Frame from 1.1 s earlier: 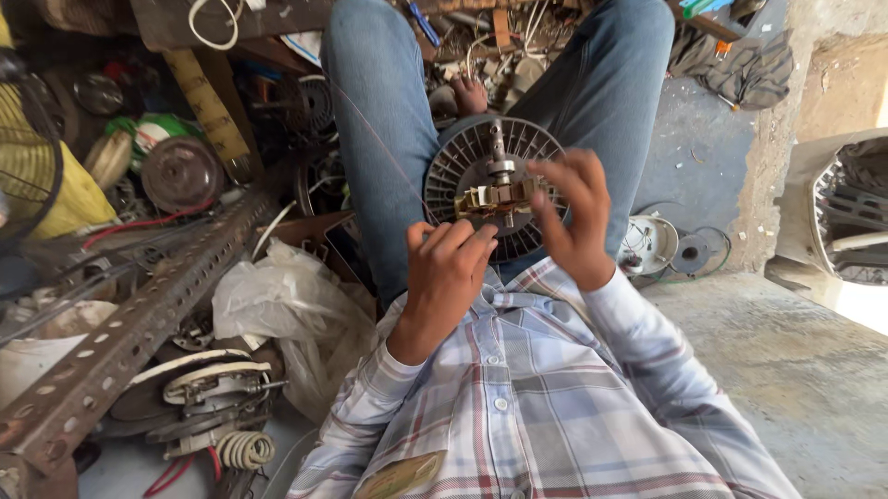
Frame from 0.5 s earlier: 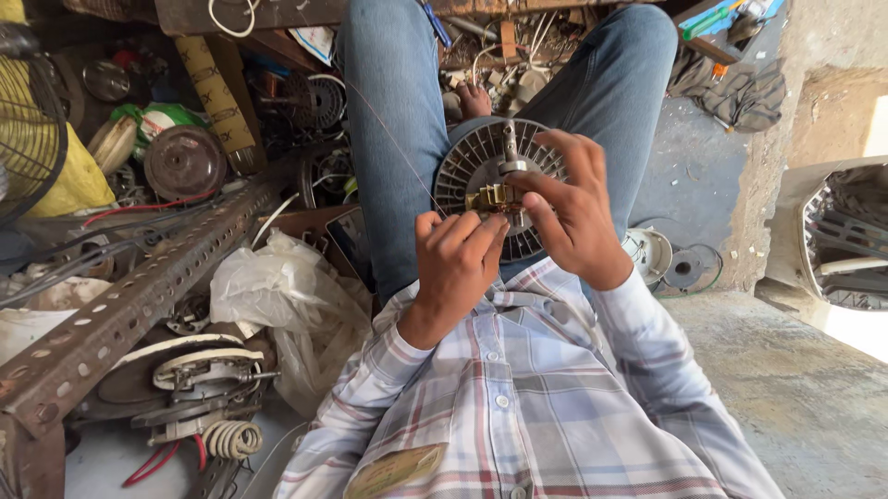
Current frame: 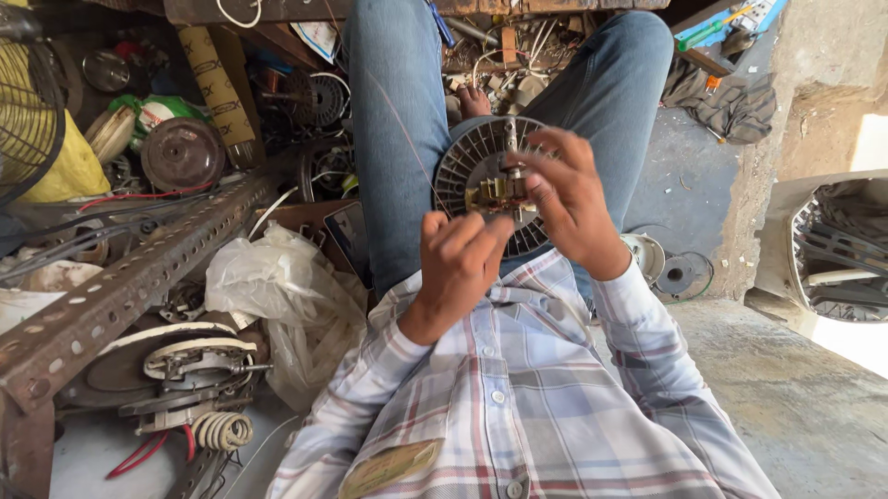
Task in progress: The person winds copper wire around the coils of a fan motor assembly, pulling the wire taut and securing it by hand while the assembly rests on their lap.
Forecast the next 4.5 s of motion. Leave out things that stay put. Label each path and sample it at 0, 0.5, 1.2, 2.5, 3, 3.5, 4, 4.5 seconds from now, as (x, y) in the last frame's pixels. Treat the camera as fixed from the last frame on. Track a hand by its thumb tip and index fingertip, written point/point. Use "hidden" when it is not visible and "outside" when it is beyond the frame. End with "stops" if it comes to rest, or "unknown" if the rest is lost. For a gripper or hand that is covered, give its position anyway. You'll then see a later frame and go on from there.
fan motor stator with steel shaft: (504, 191) (504, 199) (508, 199) (508, 199) (538, 191) (522, 198) (531, 188) (513, 199)
left hand: (510, 228)/(510, 222) (510, 235)/(507, 224) (512, 262)/(510, 249) (515, 256)/(510, 244) (546, 161)/(540, 168) (509, 209)/(500, 208) (530, 224)/(524, 228) (509, 140)/(497, 141)
right hand: (533, 180)/(513, 162) (531, 190)/(509, 179) (529, 207)/(529, 187) (550, 182)/(536, 181) (528, 212)/(533, 211) (552, 156)/(524, 179) (522, 229)/(531, 221) (540, 158)/(512, 179)

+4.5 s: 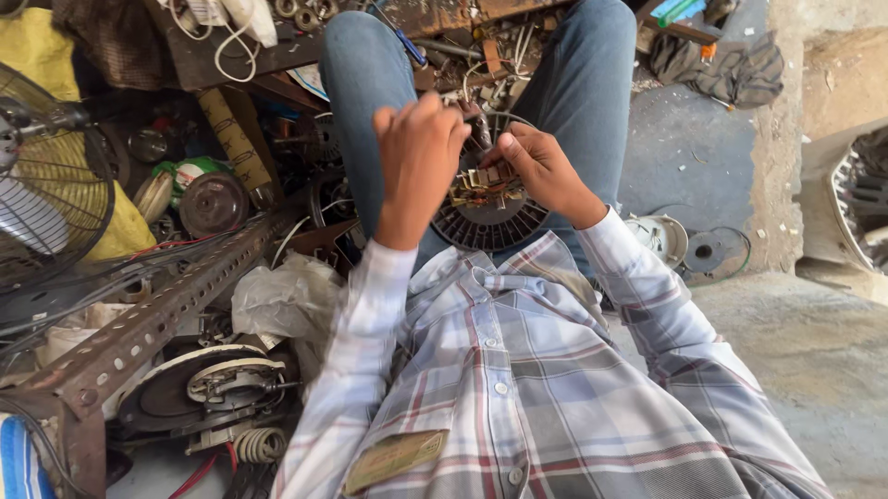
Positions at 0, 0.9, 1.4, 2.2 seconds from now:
fan motor stator with steel shaft: (487, 180) (502, 162) (483, 175) (489, 172)
left hand: (470, 124)/(460, 127) (495, 190)/(493, 194) (466, 125)/(454, 124) (493, 223)/(492, 218)
right hand: (504, 136)/(486, 163) (498, 206)/(501, 197) (519, 161)/(509, 152) (497, 214)/(498, 198)

